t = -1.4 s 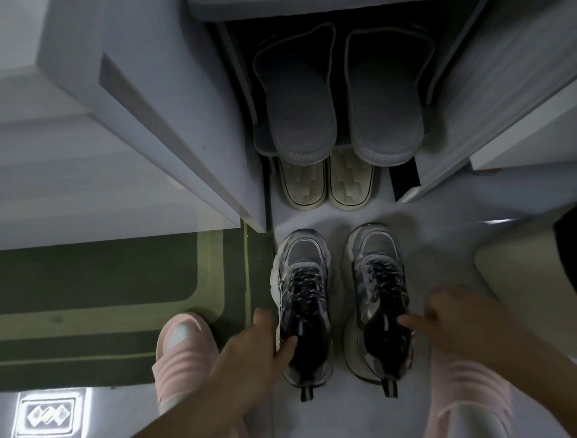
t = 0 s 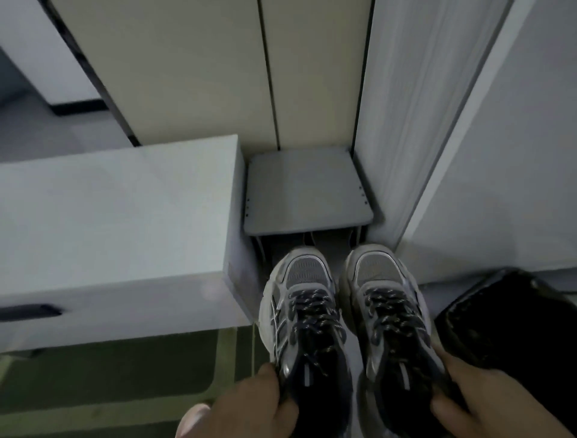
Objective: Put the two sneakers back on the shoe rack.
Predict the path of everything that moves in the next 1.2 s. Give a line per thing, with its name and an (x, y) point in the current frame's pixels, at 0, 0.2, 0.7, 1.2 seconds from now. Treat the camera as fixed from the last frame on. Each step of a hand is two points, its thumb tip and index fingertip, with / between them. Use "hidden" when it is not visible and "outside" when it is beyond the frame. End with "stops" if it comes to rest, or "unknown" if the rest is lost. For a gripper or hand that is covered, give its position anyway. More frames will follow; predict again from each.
gray and white sneaker: (307, 348) (285, 269) (283, 175) (276, 184)
gray and white sneaker: (395, 343) (367, 265) (342, 170) (334, 182)
left hand: (291, 376)/(280, 370) (263, 280)/(257, 302) (265, 169)/(263, 173) (261, 158)/(255, 177)
right hand: (442, 395)/(416, 303) (383, 270)/(393, 282) (364, 165)/(362, 168) (340, 150)/(352, 167)

